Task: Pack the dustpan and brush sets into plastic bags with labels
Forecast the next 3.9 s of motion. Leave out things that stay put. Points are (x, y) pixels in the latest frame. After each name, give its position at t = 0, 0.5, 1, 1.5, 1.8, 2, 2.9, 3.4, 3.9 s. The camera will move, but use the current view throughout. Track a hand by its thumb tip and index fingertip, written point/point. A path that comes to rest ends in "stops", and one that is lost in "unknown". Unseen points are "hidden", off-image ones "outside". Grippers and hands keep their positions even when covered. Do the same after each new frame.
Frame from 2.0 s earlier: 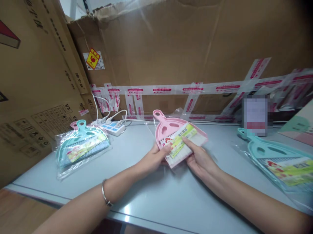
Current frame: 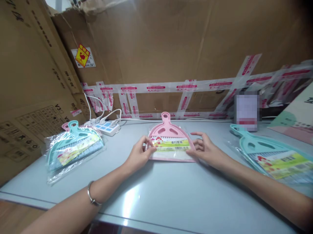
pink dustpan: (169, 142) (161, 141) (152, 130) (163, 137) (170, 136) (162, 141) (128, 133) (138, 134) (136, 131)
pink brush with white bristles: (169, 137) (159, 133) (148, 126) (163, 135) (171, 134) (165, 138) (161, 124) (161, 134) (161, 134)
teal dustpan: (274, 158) (274, 158) (274, 158) (274, 158) (274, 158) (274, 158) (274, 158) (274, 158) (255, 148)
teal brush with blue bristles: (270, 153) (270, 153) (270, 153) (270, 153) (270, 153) (270, 153) (270, 153) (270, 153) (252, 144)
yellow-green paper label: (170, 144) (162, 145) (157, 136) (179, 149) (188, 144) (183, 146) (196, 141) stops
yellow-green paper label: (283, 165) (283, 165) (283, 165) (283, 165) (283, 165) (283, 165) (283, 165) (283, 165) (257, 154)
clear plastic bag: (170, 143) (161, 142) (152, 133) (153, 128) (120, 124) (103, 124) stops
clear plastic bag: (275, 164) (275, 164) (275, 164) (275, 164) (275, 164) (275, 164) (275, 164) (275, 164) (260, 161)
left hand: (155, 147)/(151, 147) (152, 133)/(152, 134) unknown
right hand: (185, 147)/(191, 135) (181, 144)/(177, 138) (170, 137)/(175, 136) (175, 139)/(180, 134) (184, 135)/(188, 131) (179, 136)/(179, 131) (168, 131)/(163, 129) (209, 129)/(204, 128) (259, 132)/(273, 141)

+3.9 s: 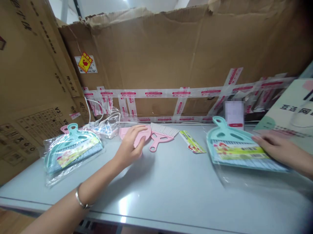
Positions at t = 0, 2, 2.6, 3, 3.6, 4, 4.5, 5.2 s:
teal dustpan: (240, 147) (203, 105) (158, 133) (127, 125) (136, 131) (134, 126) (134, 144) (155, 150)
teal brush with blue bristles: (237, 144) (200, 106) (159, 130) (160, 120) (162, 132) stops
yellow-green paper label: (240, 151) (176, 149) stops
clear plastic bag: (242, 157) (106, 119) (95, 143) stops
left hand: (145, 137)/(149, 129) (127, 110)/(121, 100) (161, 134)/(159, 118) (131, 121)/(122, 116) (143, 139)/(137, 136) (131, 125)/(124, 122) (119, 123)/(121, 115) (148, 138)/(150, 133)
right hand: (243, 133)/(254, 141) (213, 114)/(212, 107) (158, 136)/(159, 131) (171, 125)/(166, 127) (174, 136)/(161, 133) (172, 137)/(162, 134) (173, 125)/(166, 121) (168, 133)/(167, 137)

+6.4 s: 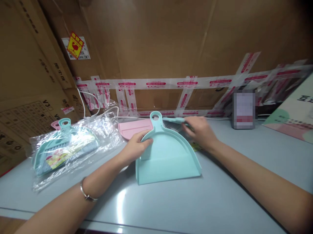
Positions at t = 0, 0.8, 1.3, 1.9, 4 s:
teal dustpan: (165, 155) (164, 155) (167, 154) (171, 162) (166, 158)
teal brush with blue bristles: (176, 121) (169, 151) (168, 150) (168, 156) (164, 151)
yellow-green paper label: (196, 146) hidden hidden hidden (225, 167)
left hand: (155, 139)/(157, 132) (158, 135)/(161, 131) (162, 138)/(162, 131) (162, 140)/(165, 137) (158, 138)/(160, 137)
right hand: (183, 125)/(181, 125) (170, 134)/(169, 137) (169, 137)/(171, 129) (167, 137)/(162, 134) (194, 142)/(194, 151)

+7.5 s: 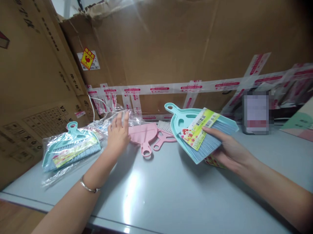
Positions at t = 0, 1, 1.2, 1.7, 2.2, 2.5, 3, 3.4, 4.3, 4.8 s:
teal dustpan: (202, 131) (183, 155) (176, 166) (180, 153) (181, 148) (187, 141) (175, 134) (174, 137) (176, 131) (177, 126)
teal brush with blue bristles: (199, 129) (181, 152) (175, 163) (178, 151) (179, 145) (185, 138) (174, 131) (173, 133) (175, 129) (176, 121)
yellow-green paper label: (199, 129) (178, 151) (171, 164) (176, 155) (179, 150) (184, 144) (164, 127) (161, 130) (168, 129) (169, 124)
clear plastic bag: (120, 122) (156, 134) (158, 137) (163, 129) (169, 124) (171, 129) (166, 122) (169, 130) (175, 137) (177, 130)
left hand: (125, 133)/(128, 115) (156, 140)/(160, 140) (159, 140)/(165, 139) (166, 145)/(169, 133) (159, 133)/(164, 138) (174, 147)/(171, 139) (163, 139)/(158, 131) (162, 139)/(160, 135) (164, 140)/(159, 135) (161, 140)/(157, 134)
right hand: (201, 127)/(199, 121) (182, 144)/(181, 136) (176, 153)/(174, 139) (181, 147)/(178, 137) (185, 144)/(185, 135) (188, 140)/(190, 133) (188, 152)/(189, 155) (189, 150)/(184, 134) (191, 138)/(198, 149) (191, 139)/(198, 151)

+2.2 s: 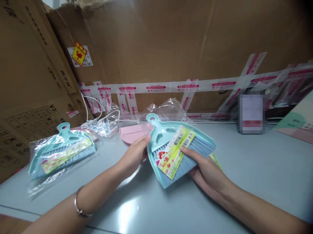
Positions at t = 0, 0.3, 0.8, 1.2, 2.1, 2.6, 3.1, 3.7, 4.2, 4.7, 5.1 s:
pink dustpan: (134, 133) (134, 133) (134, 133) (134, 133) (134, 133) (134, 133) (134, 133) (134, 133) (134, 133) (133, 135) (138, 128)
teal dustpan: (177, 151) (183, 142) (170, 135) (168, 139) (171, 132) (173, 126) (169, 131) (171, 134) (230, 132) (237, 140) (244, 149)
teal brush with blue bristles: (175, 147) (181, 139) (169, 132) (167, 135) (170, 129) (171, 122) (168, 126) (171, 131) (227, 128) (234, 137) (242, 147)
yellow-green paper label: (175, 152) (180, 145) (158, 128) (155, 130) (163, 129) (163, 125) (161, 128) (166, 136) (224, 133) (228, 140) (231, 146)
clear plastic bag: (164, 125) (166, 130) (161, 122) (164, 132) (170, 139) (173, 131) (168, 131) (170, 135) (230, 135) (236, 146) (243, 157)
left hand: (153, 134)/(159, 139) (169, 149)/(167, 140) (158, 141)/(153, 132) (156, 140)/(155, 136) (158, 141)/(154, 135) (155, 142)/(151, 135) (151, 135)/(145, 141) (153, 146)/(148, 129) (157, 149)/(157, 135) (146, 151)/(141, 152) (139, 142)/(133, 144)
right hand: (180, 145)/(181, 136) (184, 142)/(186, 133) (184, 154)/(185, 157) (185, 152)/(180, 135) (187, 140)/(194, 151) (188, 141)/(194, 153) (181, 152)/(196, 125) (187, 139)/(189, 135) (247, 117)/(249, 121) unknown

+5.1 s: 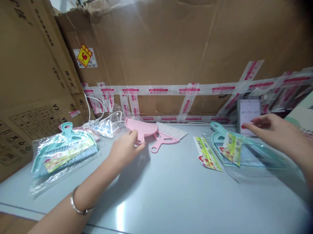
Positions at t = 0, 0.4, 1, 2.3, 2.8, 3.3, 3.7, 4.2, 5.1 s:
pink dustpan: (141, 129) (142, 119) (178, 169) (165, 156) (165, 158) (164, 158) (170, 165) (174, 174) (174, 177)
pink brush with white bristles: (168, 136) (168, 136) (168, 136) hidden (210, 112) (174, 151) (175, 157) (172, 165) (172, 167)
clear plastic bag: (106, 126) (122, 143) (129, 140) stops
left hand: (142, 142)/(137, 144) (123, 118)/(113, 113) (153, 140)/(151, 127) (151, 140)/(153, 129) (153, 142)/(155, 134) (153, 135)/(158, 136) (166, 154)/(165, 142) (167, 151)/(169, 147) (166, 152)/(168, 150)
right hand: (243, 126)/(254, 126) (233, 120)/(236, 118) (187, 148)/(182, 147) unknown

